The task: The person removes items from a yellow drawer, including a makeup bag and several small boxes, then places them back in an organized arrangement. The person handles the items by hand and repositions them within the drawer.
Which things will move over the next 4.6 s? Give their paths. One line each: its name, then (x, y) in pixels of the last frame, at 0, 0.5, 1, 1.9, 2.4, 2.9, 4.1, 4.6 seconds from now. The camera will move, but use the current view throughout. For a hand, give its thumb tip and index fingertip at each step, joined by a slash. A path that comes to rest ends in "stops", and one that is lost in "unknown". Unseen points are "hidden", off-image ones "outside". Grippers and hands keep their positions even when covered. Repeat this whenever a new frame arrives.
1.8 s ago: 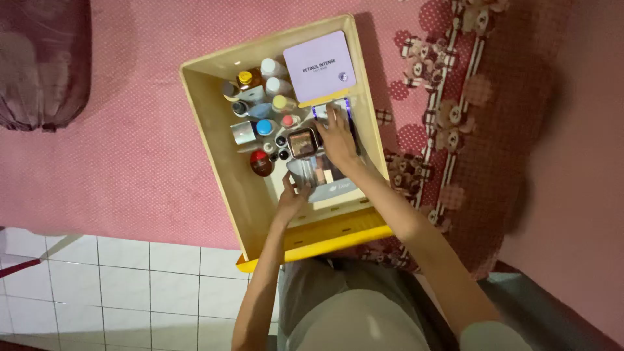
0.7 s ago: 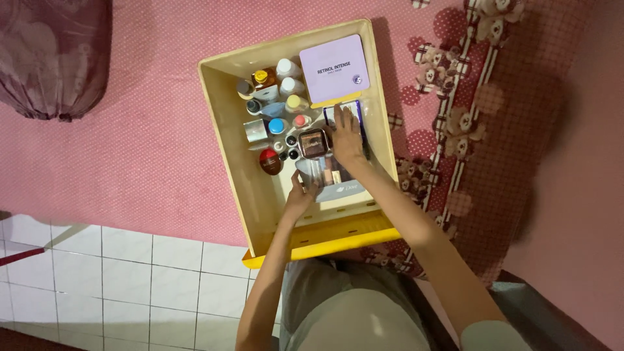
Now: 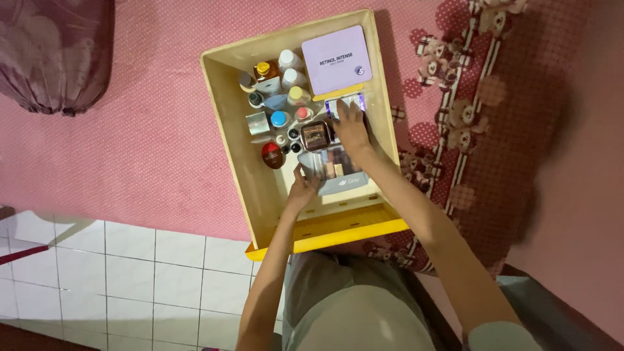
left hand: (322, 176)/(302, 166) (320, 175)/(301, 164) (320, 175)/(300, 164) (314, 173)/(297, 160) (316, 173)/(297, 162) (314, 173)/(295, 164) (308, 161)/(300, 148) (308, 162)/(301, 147)
right hand: (341, 129)/(335, 123) (340, 131)/(338, 120) (339, 130)/(336, 121) (347, 178)/(342, 156) (345, 175)/(341, 155) (334, 156)/(336, 143) (327, 140)/(324, 133) (328, 141)/(326, 132)

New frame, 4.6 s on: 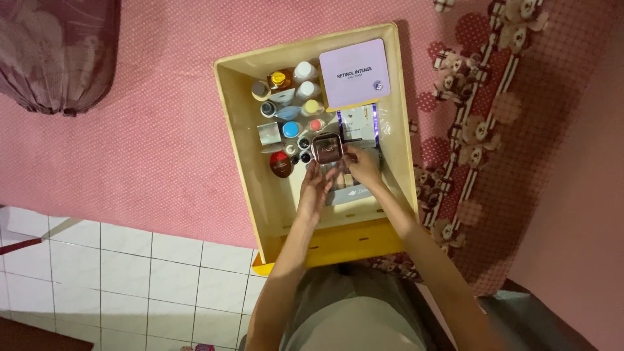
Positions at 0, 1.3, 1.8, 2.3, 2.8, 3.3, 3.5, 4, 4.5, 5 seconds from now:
left hand: (322, 179)/(313, 161) (325, 172)/(314, 152) (324, 170)/(315, 152) (326, 173)/(316, 155) (316, 169)/(309, 148) (318, 168)/(311, 148) (320, 168)/(313, 148) (319, 170)/(312, 152) (326, 191)/(314, 176) (335, 194)/(315, 179)
right hand: (342, 157)/(339, 148) (346, 143)/(343, 134) (344, 145)/(341, 136) (347, 146)/(342, 135) (342, 148)/(340, 132) (341, 148)/(340, 130) (337, 147)/(338, 129) (341, 151)/(342, 134) (360, 191)/(353, 172) (361, 191)/(356, 173)

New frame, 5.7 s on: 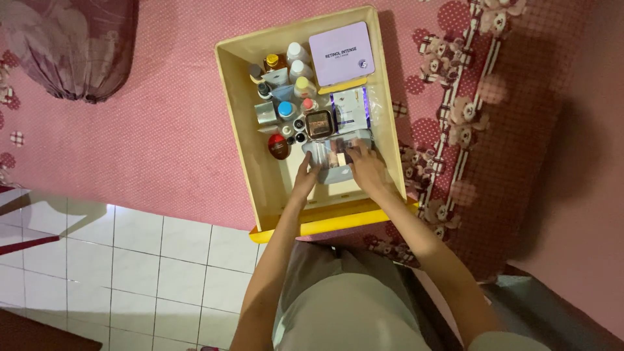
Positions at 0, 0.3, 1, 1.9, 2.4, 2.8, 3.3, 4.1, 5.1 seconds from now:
red oval bottle: (279, 146) (279, 146) (274, 140) stops
left hand: (319, 164)/(308, 151) (318, 165)/(307, 151) (277, 154)/(274, 147) (287, 145)/(280, 135) (291, 146)/(286, 138) (289, 145)/(286, 146) (291, 147)/(285, 143) (288, 148)/(284, 136) (281, 159)/(274, 144)
right hand: (351, 167)/(348, 153) (351, 167)/(345, 152) (312, 156)/(306, 151) (298, 150)/(299, 146) (300, 156)/(301, 144) (301, 153)/(303, 141) (298, 154)/(301, 139) (299, 154)/(294, 140) (299, 156)/(293, 149)

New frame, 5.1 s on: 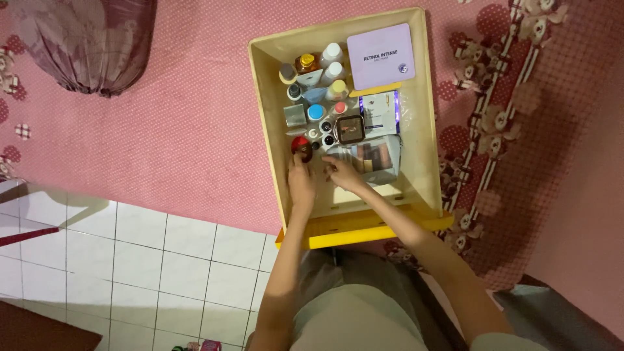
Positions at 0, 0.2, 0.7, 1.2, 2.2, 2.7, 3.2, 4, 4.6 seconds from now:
red oval bottle: (301, 149) (303, 149) (303, 149) (302, 146) (298, 133) stops
left hand: (310, 170)/(302, 154) (315, 178)/(297, 160) (309, 160)/(299, 154) (303, 155)/(297, 154) (299, 234)/(277, 216) (301, 247)/(287, 234) (298, 244)/(288, 230) (266, 214)/(259, 198) (264, 210)/(256, 191)
right hand: (328, 168)/(321, 160) (326, 169)/(316, 161) (322, 174)/(313, 152) (318, 174)/(311, 153) (440, 210)/(439, 200) (434, 213)/(435, 205) (435, 210)/(437, 199) (410, 224)/(412, 204) (397, 221)/(411, 201)

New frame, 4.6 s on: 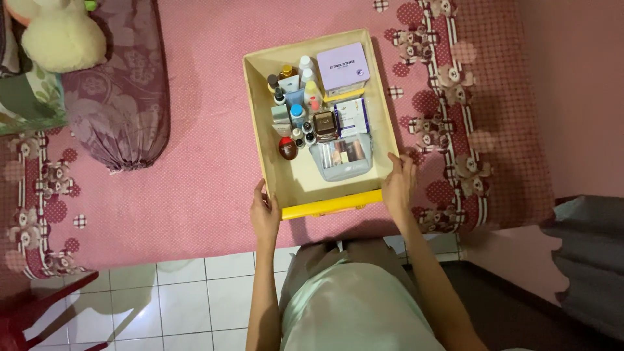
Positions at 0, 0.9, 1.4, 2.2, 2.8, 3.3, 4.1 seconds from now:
left hand: (273, 198)/(263, 182) (274, 125)/(268, 121) (274, 114)/(273, 110) (271, 112)/(273, 109) (257, 115)/(252, 103) (224, 138)/(221, 131) (225, 136)/(222, 129)
right hand: (387, 178)/(390, 155) (342, 124)/(337, 112) (288, 113)/(290, 107) (287, 115)/(290, 113) (293, 147)/(286, 142) (291, 151)/(282, 145) (292, 156)/(281, 148)

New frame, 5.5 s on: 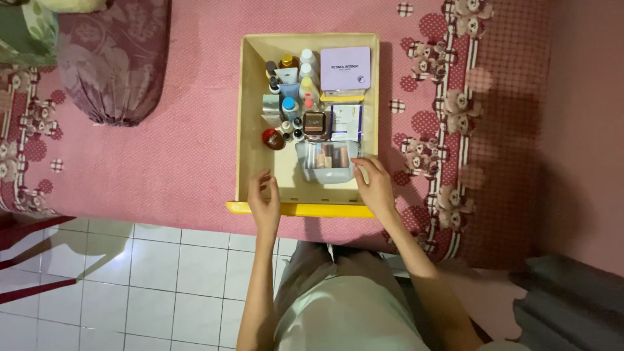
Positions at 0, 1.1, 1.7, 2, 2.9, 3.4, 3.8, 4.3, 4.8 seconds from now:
clear gray makeup pouch: (328, 162) (328, 162) (328, 162) (328, 162) (328, 167) (328, 171) (326, 178) (323, 174) (339, 154)
left hand: (273, 178)/(269, 169) (303, 141)/(298, 117) (305, 141)/(305, 113) (306, 139)/(306, 112) (313, 165)/(303, 157) (306, 168)/(296, 152) (306, 172)/(304, 162) (303, 162)/(302, 151) (330, 134)/(333, 120)
right hand: (355, 168)/(351, 160) (328, 137)/(328, 121) (320, 136)/(323, 107) (319, 134)/(320, 107) (337, 167)/(341, 145) (337, 177)/(342, 152) (338, 179)/(337, 160) (337, 180)/(341, 167) (352, 175)/(363, 161)

